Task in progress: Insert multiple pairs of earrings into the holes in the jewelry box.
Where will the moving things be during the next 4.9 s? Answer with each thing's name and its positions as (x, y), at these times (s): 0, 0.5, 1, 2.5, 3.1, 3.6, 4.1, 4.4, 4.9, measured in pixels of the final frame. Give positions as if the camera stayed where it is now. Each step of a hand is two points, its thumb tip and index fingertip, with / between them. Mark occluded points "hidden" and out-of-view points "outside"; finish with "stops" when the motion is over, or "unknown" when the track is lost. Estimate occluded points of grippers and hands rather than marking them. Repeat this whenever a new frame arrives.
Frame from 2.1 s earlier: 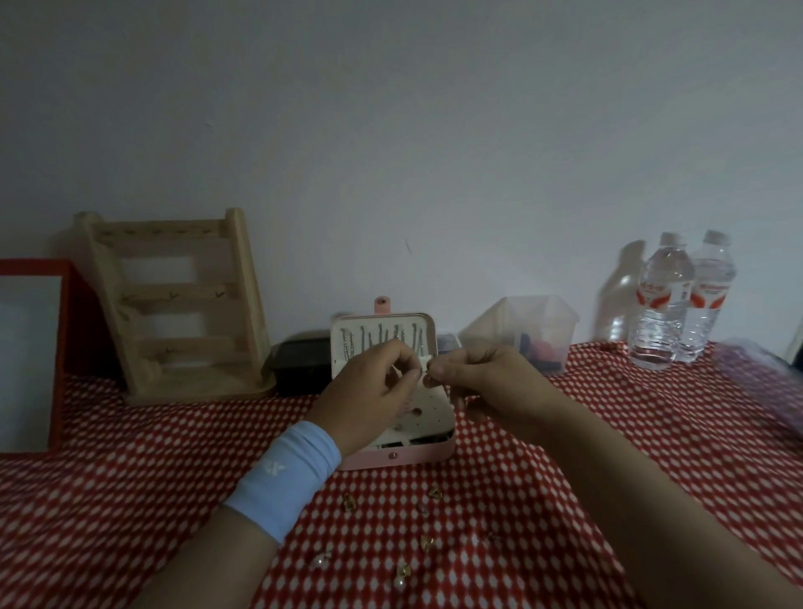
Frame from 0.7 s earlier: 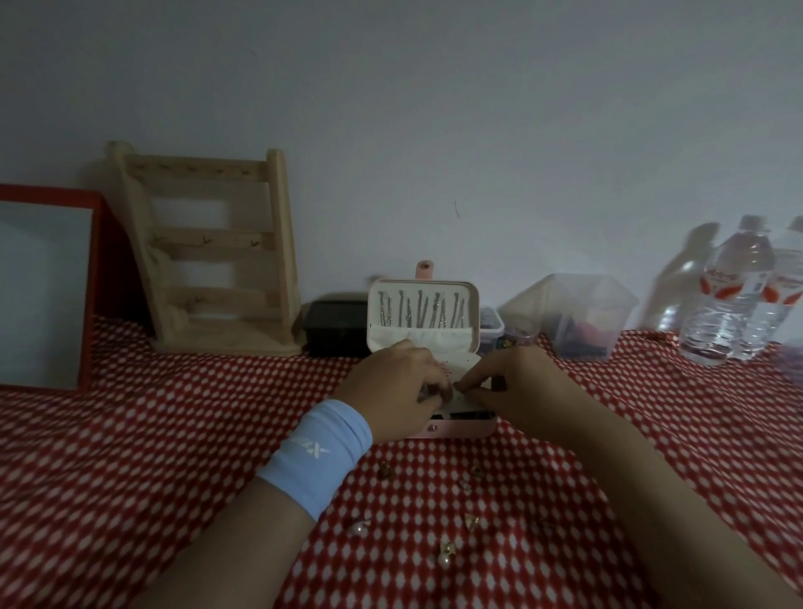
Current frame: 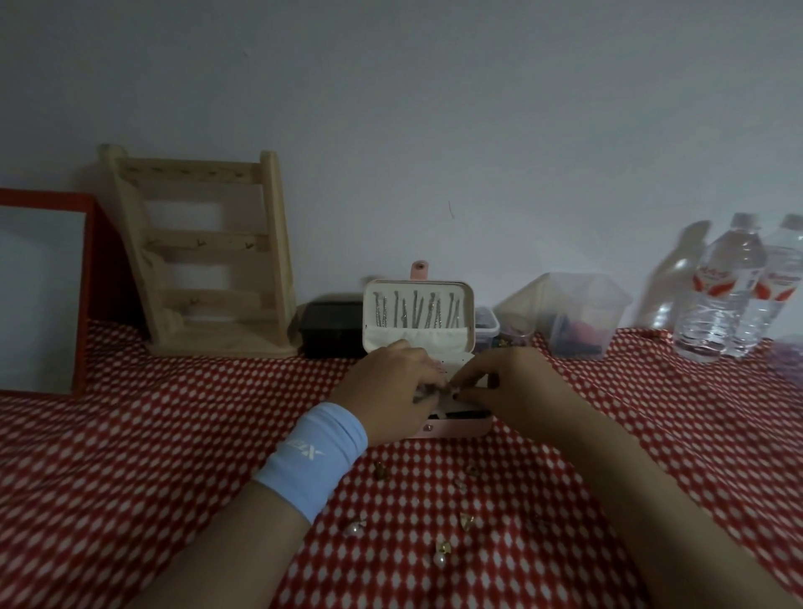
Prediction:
small silver stud earring: (447, 389) hidden hidden (433, 400) stops
small gold stud earring: (473, 471) (473, 471) (448, 426) (442, 365) (407, 336) (417, 364) (405, 392) (407, 388) (406, 384)
left hand: (442, 389)/(454, 381) (442, 394)/(456, 388) (448, 426)/(459, 416) (432, 361)/(446, 356) (403, 340)/(406, 340) (393, 360)/(403, 354) (386, 369)/(398, 370) (393, 376)/(404, 378) (398, 380)/(408, 385)
right hand: (461, 392)/(447, 379) (463, 419)/(452, 414) (455, 434)/(444, 429) (451, 366)/(453, 353) (410, 344)/(409, 339) (423, 366)/(414, 358) (411, 393)/(400, 382) (414, 394)/(404, 386) (419, 380)/(403, 379)

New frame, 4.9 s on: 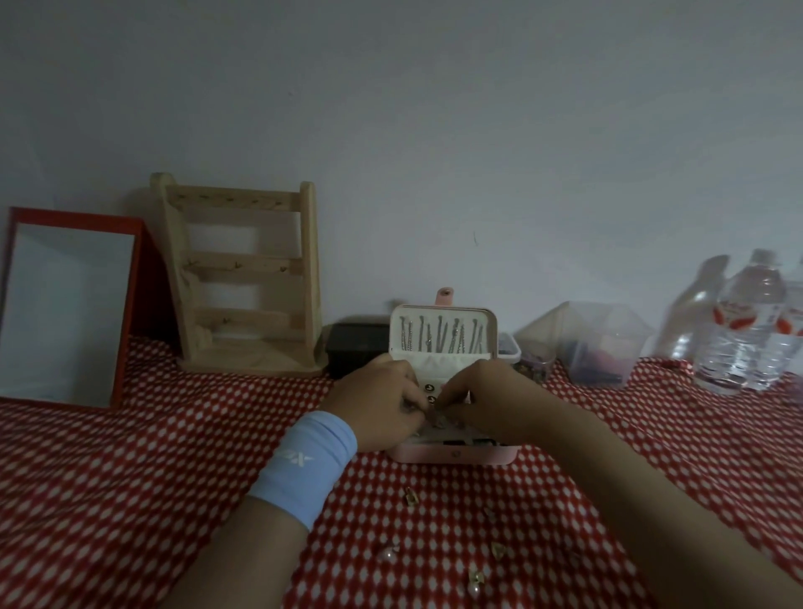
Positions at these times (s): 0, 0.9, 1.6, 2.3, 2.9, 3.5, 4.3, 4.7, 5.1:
gold earring: (412, 497) (400, 490) (430, 447) (460, 372) (454, 368) (455, 388) (444, 405) (446, 411) (434, 417)
left hand: (428, 404)/(437, 410) (391, 500)/(395, 501) (421, 463)/(429, 444) (453, 372)/(459, 380) (448, 374)/(454, 382) (454, 419)/(452, 404) (445, 412)/(442, 419) (442, 372)/(433, 382) (409, 374)/(412, 384)
right hand: (447, 405)/(431, 403) (410, 500)/(399, 488) (438, 439)/(436, 474) (475, 378)/(461, 364) (461, 374)/(459, 374) (461, 389)/(462, 388) (447, 412)/(443, 408) (450, 415)/(442, 410) (437, 413)/(428, 408)

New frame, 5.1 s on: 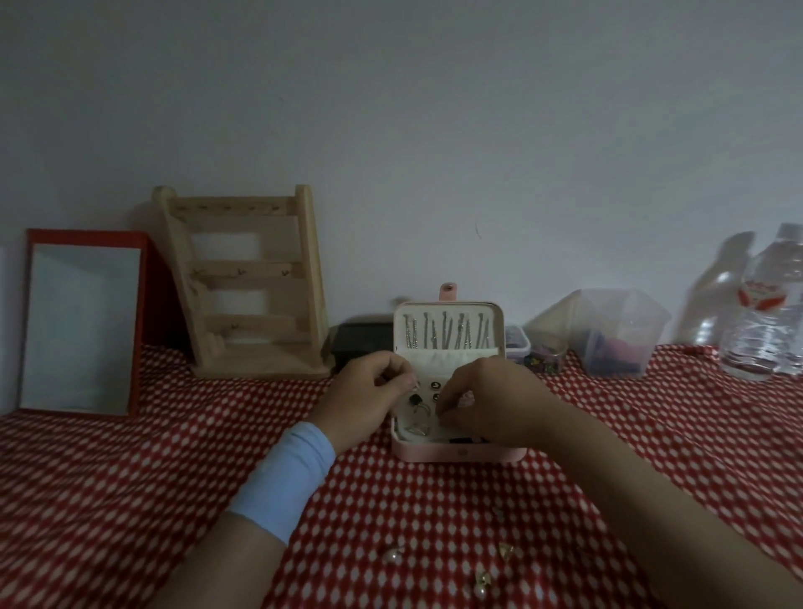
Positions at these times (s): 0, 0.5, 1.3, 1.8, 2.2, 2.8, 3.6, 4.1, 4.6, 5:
gold earring: (438, 416) (435, 392) (472, 327) (471, 360) (469, 375) (472, 377) (480, 386) stops
thin silver earring: (498, 512) (498, 512) (498, 512) (498, 512) (498, 512) (498, 512) (498, 512) (498, 499) (493, 425) (495, 379)
left hand: (411, 372)/(414, 383) (415, 370)/(419, 379) (469, 334)/(473, 329) (459, 356)/(466, 354) (463, 375)/(471, 376) (463, 369)/(475, 369) (518, 472)/(518, 472) (494, 500)/(502, 497) (485, 418)/(500, 422) (491, 380)/(503, 391)
right hand: (441, 411)/(432, 407) (442, 390)/(431, 390) (478, 332)/(473, 322) (481, 366)/(470, 363) (478, 372)/(466, 370) (477, 374)/(467, 372) (535, 469)/(525, 466) (515, 503)/(499, 491) (510, 433)/(500, 419) (508, 386)/(498, 379)

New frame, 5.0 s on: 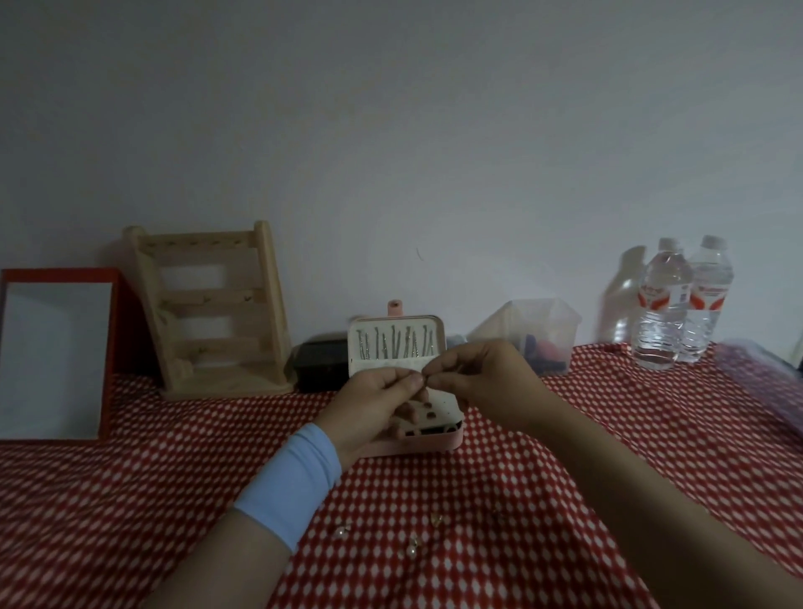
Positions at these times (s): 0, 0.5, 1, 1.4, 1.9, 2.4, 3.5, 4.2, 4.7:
thin silver earring: (423, 375) (435, 347) (432, 375) (433, 377) (431, 376) hidden (437, 383) stops
small dark metal earring: (498, 510) (498, 510) (498, 510) (498, 510) (498, 510) (498, 510) (442, 441) (431, 401) (419, 367)
left hand: (419, 377)/(430, 386) (422, 346)/(427, 350) (418, 378)/(427, 379) (422, 382)/(432, 376) (423, 383)/(427, 364) (435, 393)/(441, 388) (444, 459)/(452, 448) (423, 403)/(432, 405) (421, 372)/(430, 379)
right hand: (433, 380)/(425, 375) (440, 349)/(435, 348) (438, 374)/(431, 372) (438, 374)/(431, 373) (436, 375)/(431, 375) (456, 420)/(451, 422) (447, 442)/(445, 450) (442, 395)/(434, 404) (430, 369)/(421, 372)

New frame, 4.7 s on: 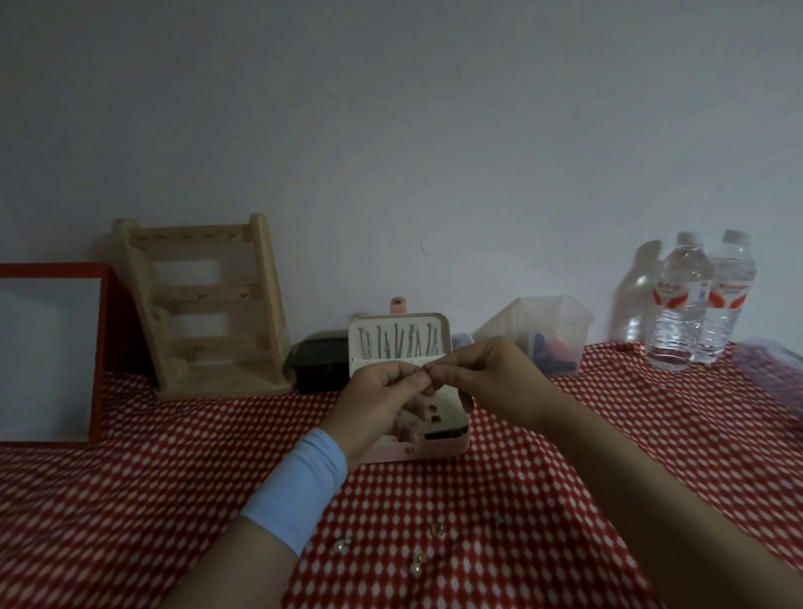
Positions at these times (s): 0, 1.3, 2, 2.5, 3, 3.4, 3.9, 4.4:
small dark metal earring: (424, 369) (426, 348) (434, 347) (417, 370) (414, 365) (413, 375) (404, 406) (405, 401)
left hand: (426, 375)/(435, 382) (424, 350)/(427, 359) (429, 350)/(434, 355) (417, 371)/(418, 375) (410, 364)/(408, 377) (403, 370)/(406, 369) (395, 404)/(406, 402) (399, 398)/(407, 394)
right hand: (436, 371)/(426, 374) (435, 349)/(429, 342) (439, 351)/(433, 345) (421, 369)/(417, 364) (416, 366)/(408, 357) (419, 379)/(411, 373) (410, 402)/(397, 400) (406, 399)/(396, 396)

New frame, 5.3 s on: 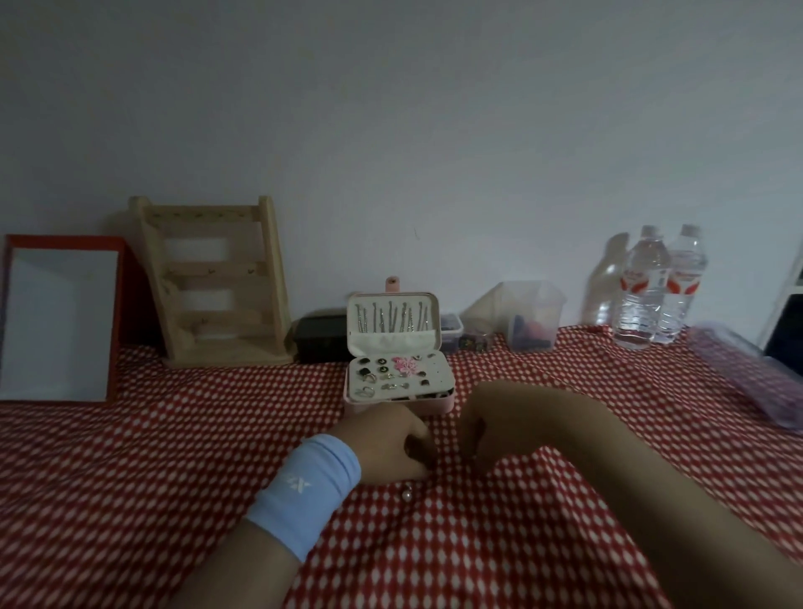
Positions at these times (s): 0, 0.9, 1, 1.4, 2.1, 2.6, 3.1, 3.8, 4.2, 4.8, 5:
gold triangular earring: (430, 468) (407, 372) (411, 362) (416, 324) (416, 353) (412, 361) (414, 359) (415, 363) (412, 362) (418, 354) hidden
small silver earring: (476, 467) (434, 447) stops
left hand: (431, 468)/(436, 460) (401, 365)/(412, 365) (404, 355)/(414, 358) (414, 322)/(423, 325) (410, 352)/(416, 347) (410, 360)/(415, 357) (408, 359)/(414, 358) (407, 361)/(417, 361) (406, 359)/(416, 359) (411, 355)/(418, 357) (416, 358)/(418, 361)
right hand: (471, 460)/(458, 455) (422, 384)/(411, 365) (415, 373)/(409, 358) (423, 324)/(418, 322) (425, 350)/(419, 345) (420, 356)/(412, 355) (421, 355)/(411, 354) (420, 353)/(408, 352) (419, 360)/(409, 362) (423, 348)/(416, 350) (428, 377)/(420, 374)

